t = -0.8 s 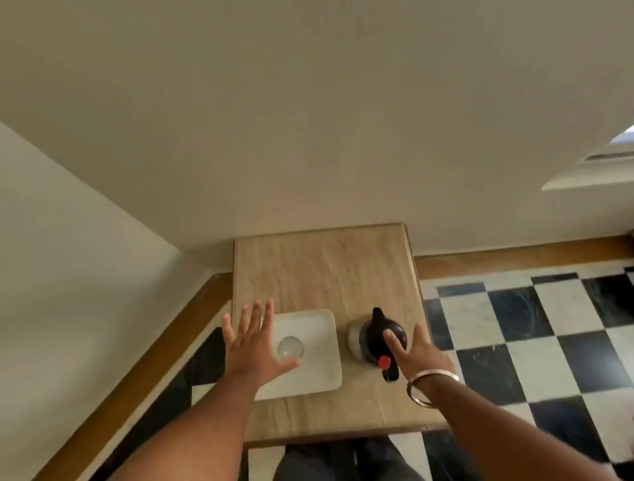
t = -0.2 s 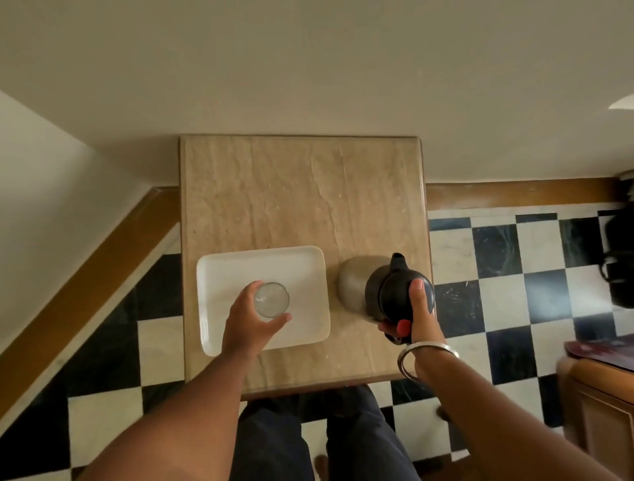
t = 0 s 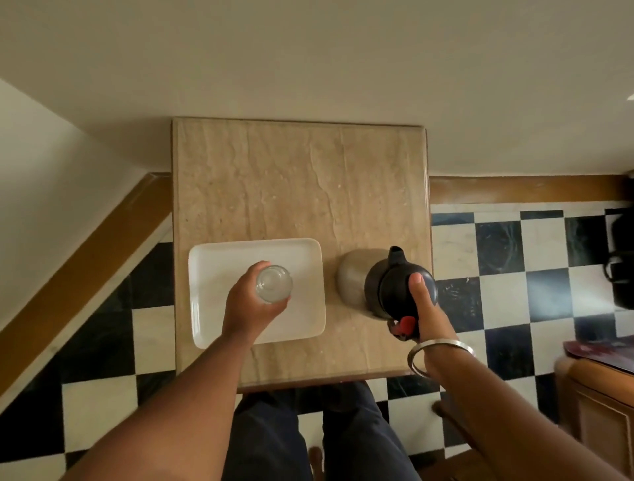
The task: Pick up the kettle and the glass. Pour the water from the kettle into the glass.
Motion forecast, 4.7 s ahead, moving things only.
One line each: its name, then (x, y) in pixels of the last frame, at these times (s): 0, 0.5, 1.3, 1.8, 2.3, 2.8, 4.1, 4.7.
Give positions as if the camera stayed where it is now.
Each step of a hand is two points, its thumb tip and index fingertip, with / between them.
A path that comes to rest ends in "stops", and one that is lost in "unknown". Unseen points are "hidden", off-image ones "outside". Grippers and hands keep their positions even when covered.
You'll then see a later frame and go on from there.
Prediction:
clear drinking glass: (272, 284) (307, 280) (340, 301) (422, 324) hidden hidden hidden hidden
steel kettle with black lid: (382, 287) (404, 285) (599, 378) hidden hidden hidden hidden hidden
left hand: (292, 298)/(271, 265) (318, 300)/(303, 259) (366, 341)/(345, 261) (488, 406)/(414, 208) unknown
right hand: (410, 275)/(403, 299) (399, 258)/(403, 257) (444, 360)/(490, 244) unknown

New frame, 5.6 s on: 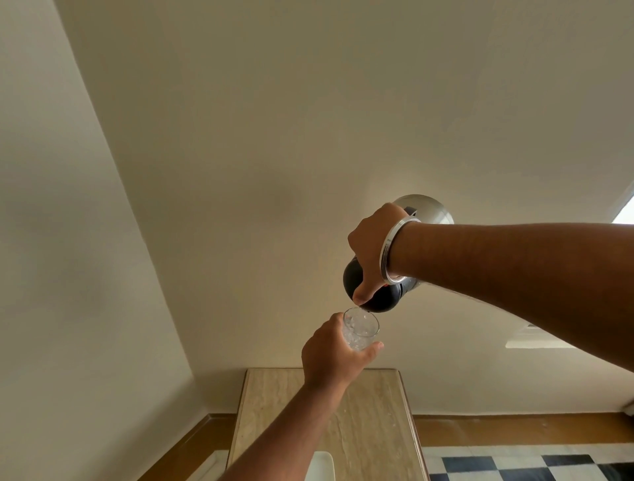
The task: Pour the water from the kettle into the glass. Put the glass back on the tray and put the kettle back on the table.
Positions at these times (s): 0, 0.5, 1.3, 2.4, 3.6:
clear drinking glass: (360, 328) (340, 332) (314, 376) outside outside
steel kettle with black lid: (397, 254) (398, 300) (373, 383) (378, 476) (370, 478)
left hand: (385, 340)/(346, 311) (365, 344)/(335, 319) (333, 391)/(309, 360) outside/(294, 469) outside/(271, 459)
right hand: (354, 300)/(378, 258) (347, 288)/(388, 284) (380, 329)/(393, 362) (403, 467)/outside (381, 456)/outside

